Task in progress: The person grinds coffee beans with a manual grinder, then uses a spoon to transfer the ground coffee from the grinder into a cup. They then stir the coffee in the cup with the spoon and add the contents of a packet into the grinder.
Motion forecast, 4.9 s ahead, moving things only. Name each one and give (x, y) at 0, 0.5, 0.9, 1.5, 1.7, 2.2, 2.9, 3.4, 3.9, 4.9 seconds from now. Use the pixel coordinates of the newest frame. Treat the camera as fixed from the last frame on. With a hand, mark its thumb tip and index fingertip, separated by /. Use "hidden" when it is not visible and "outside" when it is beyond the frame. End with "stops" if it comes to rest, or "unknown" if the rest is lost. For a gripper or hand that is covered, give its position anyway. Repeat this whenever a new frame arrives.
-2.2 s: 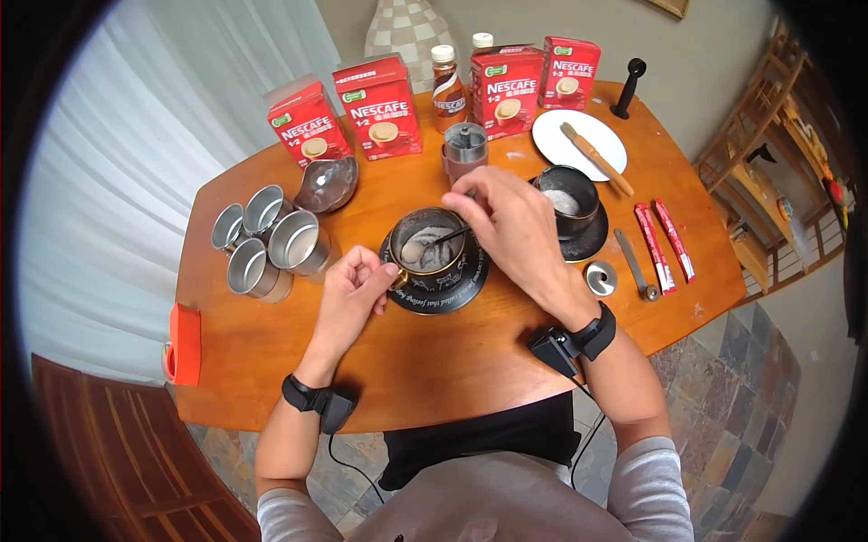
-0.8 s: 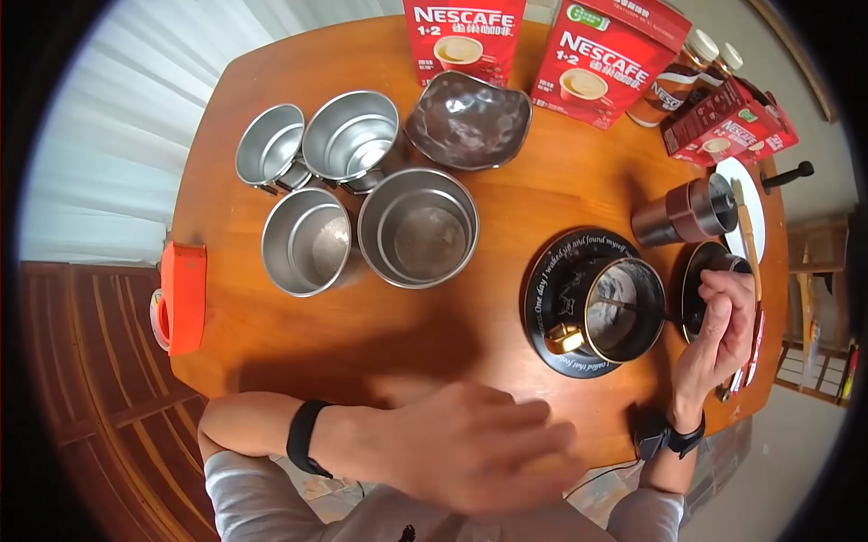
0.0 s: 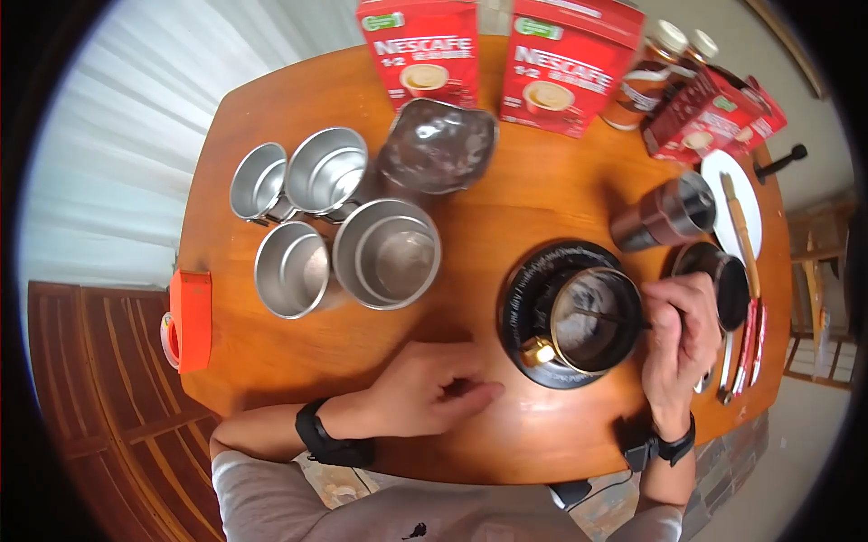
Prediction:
black-handled spoon: (608, 318) (630, 327) (633, 325) (616, 323) (613, 323) (617, 325) (622, 319) (636, 306) (632, 320) (621, 343)
left hand: (496, 392)/(463, 393) (498, 326)/(484, 361) (498, 287)/(499, 332) (501, 292)/(498, 334) (505, 296)/(499, 336) (519, 310)/(508, 331) (553, 334)/(532, 336) (560, 355)/(531, 327) (567, 360)/(538, 291) (561, 379)/(569, 303)
right hand: (650, 300)/(652, 290) (652, 336)/(675, 315) (642, 357)/(667, 319) (629, 361)/(649, 321) (628, 355)/(644, 319) (634, 349)/(650, 326) (631, 327)/(642, 314) (637, 321)/(653, 312) (627, 343)/(641, 328) (648, 374)/(640, 364)

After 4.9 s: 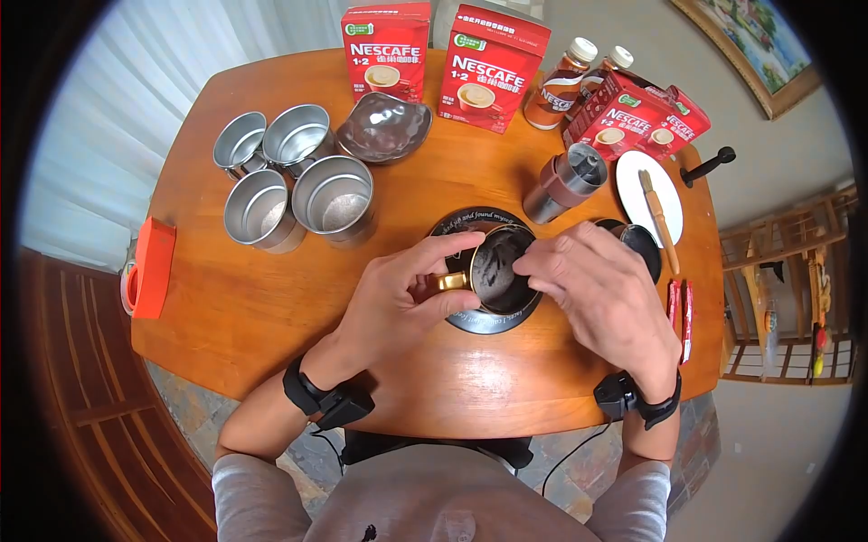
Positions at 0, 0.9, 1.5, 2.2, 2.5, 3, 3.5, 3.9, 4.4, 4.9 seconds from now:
black-handled spoon: (515, 260) (529, 254) (523, 266) (529, 264) (521, 276) (525, 279) (529, 282) (517, 290) (529, 292) (528, 288)
left hand: (472, 307)/(475, 238) (479, 325)/(482, 239) (473, 304)/(467, 229) (456, 290)/(468, 223) (454, 290)/(464, 226) (460, 292)/(467, 226) (471, 295)/(466, 228) stops
right hand: (546, 292)/(534, 276) (542, 291)/(544, 272) (536, 285)/(535, 271) (531, 293)/(542, 274) (524, 299)/(538, 283) (523, 309)/(528, 296) (536, 300)/(543, 289) (530, 303)/(536, 292) (541, 297)/(547, 289) (541, 300)/(546, 287)

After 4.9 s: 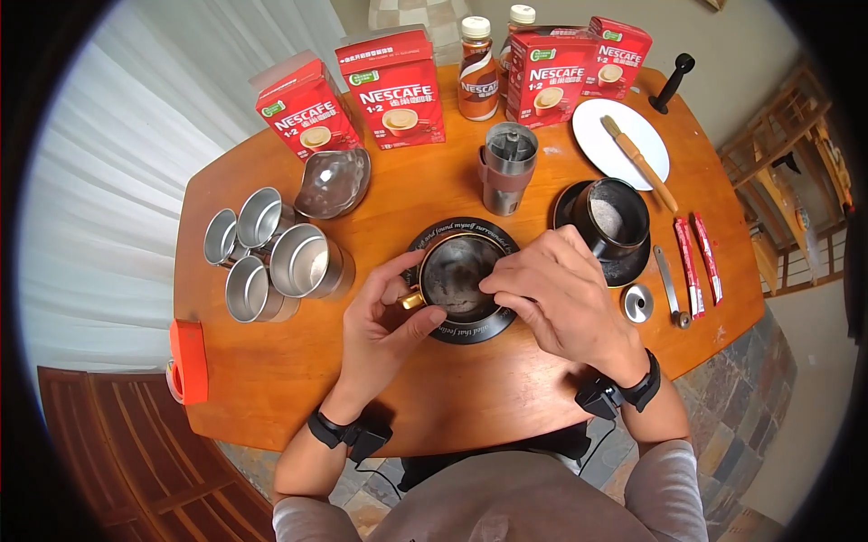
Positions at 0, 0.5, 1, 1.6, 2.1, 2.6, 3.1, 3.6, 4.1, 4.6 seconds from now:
black-handled spoon: (480, 291) (470, 274) (472, 287) (483, 273) (496, 262) (491, 278) (481, 296) (486, 280) (506, 250) (504, 250)
left hand: (446, 311)/(420, 251) (445, 320)/(419, 258) (445, 323)/(423, 261) (446, 324)/(422, 261) (446, 324)/(424, 262) (445, 321)/(424, 258) (445, 329)/(431, 265) (443, 317)/(423, 257) (444, 314)/(419, 255) (284, 285)/(272, 282)
right hand: (500, 298)/(495, 285) (504, 321)/(479, 300) (511, 312)/(488, 295) (502, 290)/(502, 278) (505, 274)/(507, 264) (504, 279)/(505, 271) (495, 298)/(496, 288) (503, 262)/(487, 269) (546, 221)/(524, 231) (537, 226)/(519, 234)

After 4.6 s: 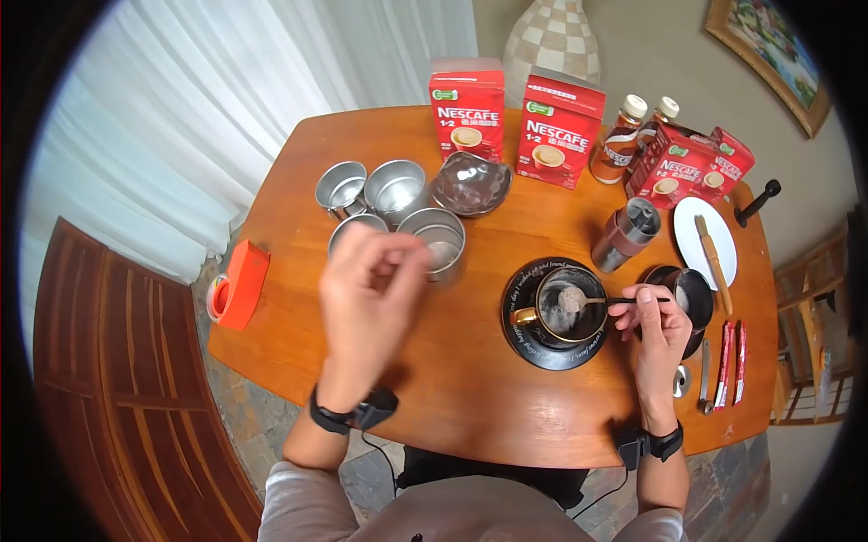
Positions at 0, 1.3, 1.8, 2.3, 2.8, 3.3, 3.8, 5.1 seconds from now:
black-handled spoon: (610, 299) (603, 305) (600, 304) (599, 306) (594, 307) (604, 307) (535, 269) (416, 275)
left hand: (425, 256)/(415, 249) (536, 381)/(512, 374) (534, 361)/(517, 367) (533, 362)/(522, 363) (534, 361)/(526, 361) (532, 359)/(512, 366) (534, 357)/(519, 363) (520, 342)/(530, 315)
right hand: (643, 289)/(625, 291) (628, 306)/(618, 305) (626, 312)/(619, 308) (614, 321)/(615, 313) (617, 318)/(615, 317) (637, 303)/(623, 303) (579, 261)/(566, 260) (441, 310)/(423, 289)

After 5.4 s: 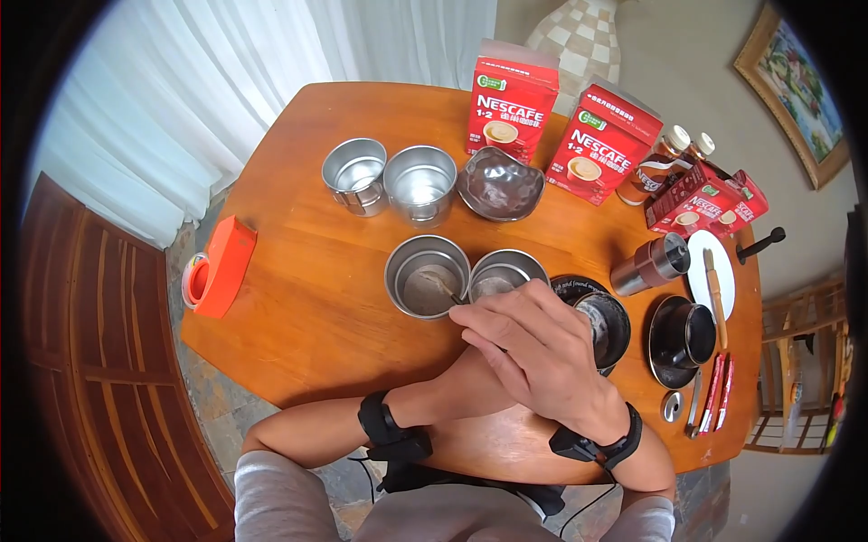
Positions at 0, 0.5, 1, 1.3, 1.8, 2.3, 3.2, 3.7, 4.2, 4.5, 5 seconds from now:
black-handled spoon: (449, 291) (645, 281) (621, 324) stops
medium steel cup: (427, 276) (427, 276) (427, 276) (427, 276) (427, 276) (433, 279) (400, 267) (397, 273) (422, 297) (415, 278) (399, 252)
left hand: (543, 362)/(556, 329) (555, 379)/(532, 381) (537, 360)/(537, 354) (537, 364)/(542, 337) (527, 350)/(498, 368) (439, 254)/(407, 271) (375, 313)/(361, 278) (410, 305)/(381, 221) (418, 321)/(423, 253) (419, 310)/(403, 216) (431, 292)/(386, 205)
right hand: (478, 337)/(465, 312) (681, 283)/(667, 277) (627, 334)/(632, 330) (627, 337)/(631, 335) (637, 327)/(635, 331) stops

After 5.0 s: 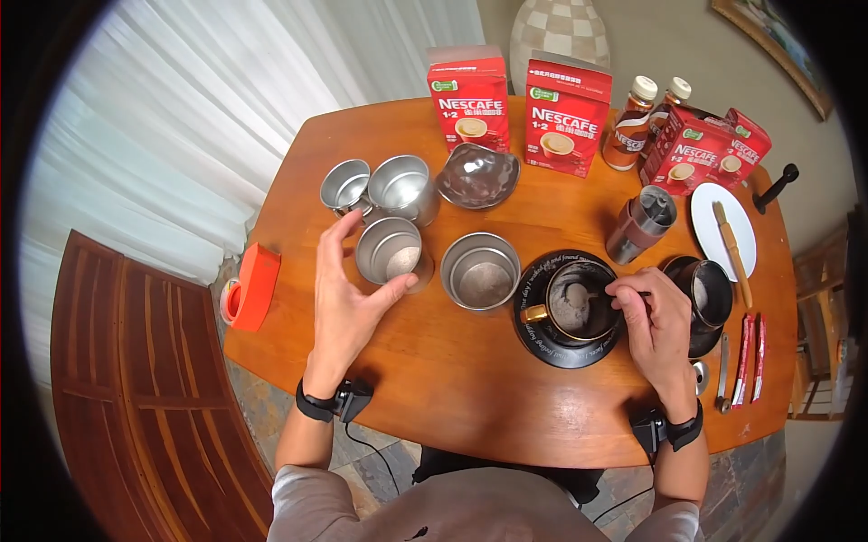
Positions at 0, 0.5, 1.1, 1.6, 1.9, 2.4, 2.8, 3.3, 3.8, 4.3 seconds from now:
left hand: (413, 281)/(361, 213) (486, 319)/(476, 222) (477, 299)/(479, 217) (478, 299)/(480, 221) (477, 291)/(463, 210) (479, 296)/(467, 210) (529, 347)/(538, 305) (541, 307)/(534, 295) (538, 327)/(529, 317) (544, 321)/(538, 345)

